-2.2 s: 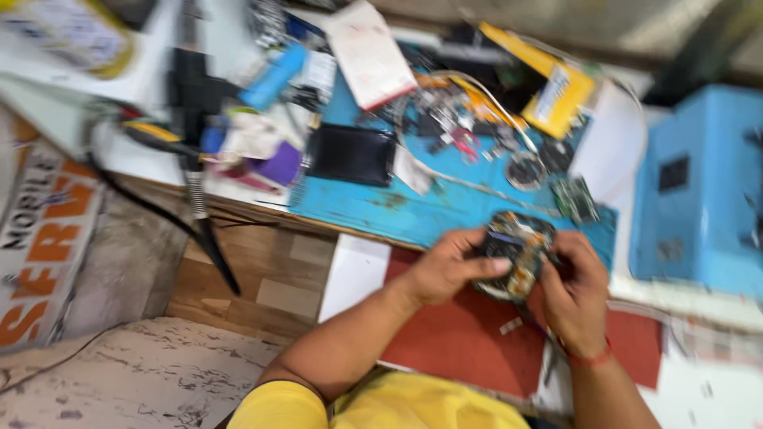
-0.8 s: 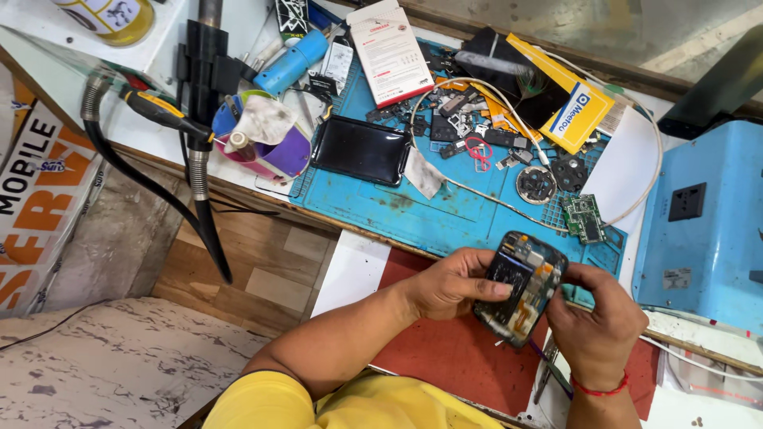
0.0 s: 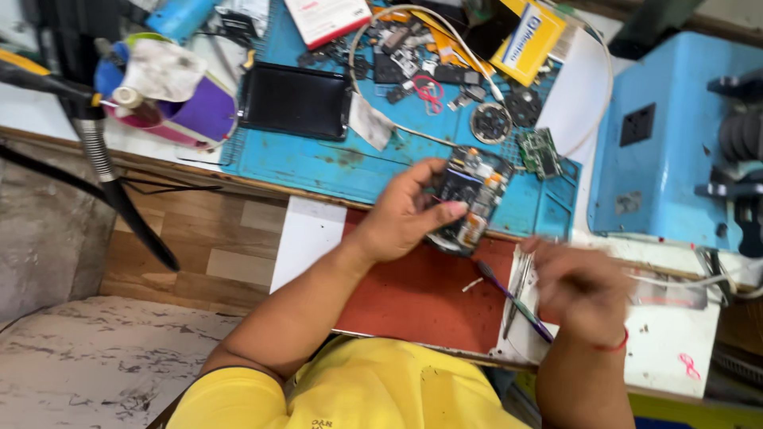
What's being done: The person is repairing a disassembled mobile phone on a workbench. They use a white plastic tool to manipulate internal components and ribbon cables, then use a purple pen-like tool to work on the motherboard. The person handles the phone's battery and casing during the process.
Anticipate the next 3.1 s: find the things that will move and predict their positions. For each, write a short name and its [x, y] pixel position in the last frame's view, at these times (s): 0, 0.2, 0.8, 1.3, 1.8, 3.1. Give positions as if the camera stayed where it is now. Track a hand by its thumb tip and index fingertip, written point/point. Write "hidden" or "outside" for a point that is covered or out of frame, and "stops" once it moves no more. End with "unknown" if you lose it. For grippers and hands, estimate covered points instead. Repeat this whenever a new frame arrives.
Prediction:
opened mobile phone: [469, 200] [476, 199] [475, 212] [473, 211] [456, 197] [486, 204]
pink rubber band: hidden [510, 212] [475, 219] [478, 225] [546, 271] [484, 211]
left hand: [460, 207]/[466, 175] [466, 205]/[468, 173] [471, 221]/[485, 199] [470, 202]/[487, 181] [453, 183]/[471, 169] [478, 219]/[488, 194]
right hand: [540, 285]/[542, 276] [573, 232]/[587, 231] [488, 221]/[495, 212] [489, 228]/[496, 225] [650, 352]/[636, 345] [486, 243]/[486, 226]

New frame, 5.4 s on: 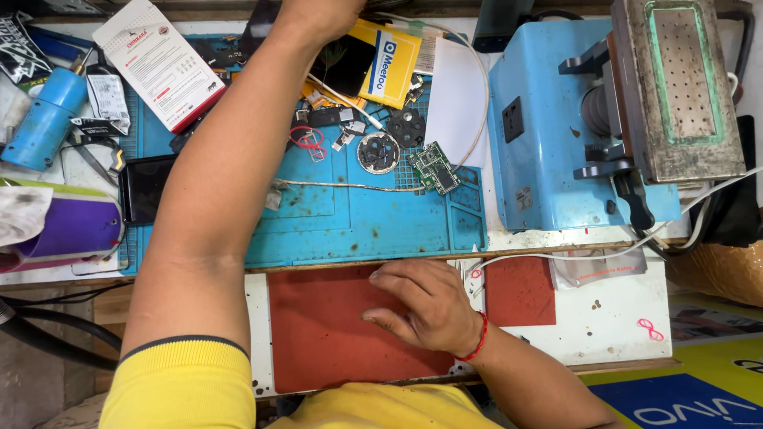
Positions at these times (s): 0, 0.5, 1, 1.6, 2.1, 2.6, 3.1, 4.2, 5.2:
small green circuit board: [434, 168] [434, 168] [434, 168] [440, 198] [359, 293] [351, 307] [356, 304] [354, 230] [365, 232]
purple toothbrush: [459, 318] [459, 318] [459, 318] [459, 318] [466, 312] [474, 307] [482, 301] [397, 224] [387, 255]
right hand: [367, 316]/[379, 281] [364, 320]/[377, 285] [367, 315]/[373, 290] [443, 223]/[441, 210] [393, 303]/[386, 294] [390, 326]/[383, 309] [463, 325]/[465, 317] [396, 286]/[376, 249] [413, 287]/[393, 242]

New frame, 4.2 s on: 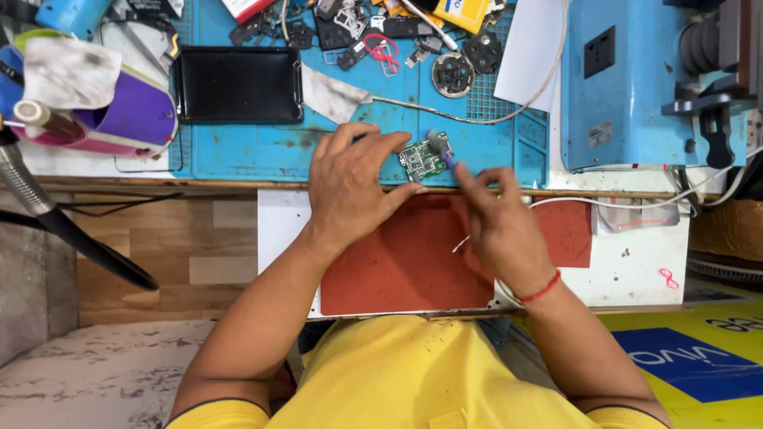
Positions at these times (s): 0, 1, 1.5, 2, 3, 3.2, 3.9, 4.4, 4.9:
small green circuit board: [424, 157] [433, 161] [431, 162] [428, 163] [429, 159] [430, 159] [438, 150] [433, 158] [442, 168]
purple toothbrush: [452, 162] [448, 190] [459, 187] [461, 154] [460, 171] [460, 175] [444, 190] [484, 187] [481, 167]
left hand: [421, 196]/[408, 142] [429, 190]/[413, 146] [420, 190]/[411, 151] [418, 190]/[406, 136] [421, 189]/[408, 138] [421, 188]/[408, 138] [422, 192]/[411, 133] [437, 187]/[416, 152] [434, 198]/[422, 155]
right hand: [460, 216]/[447, 177] [474, 219]/[461, 172] [475, 227]/[460, 185] [466, 220]/[452, 176] [469, 219]/[452, 183] [469, 219]/[455, 179] [463, 225]/[451, 191] [497, 223]/[492, 195] [478, 222]/[472, 190]

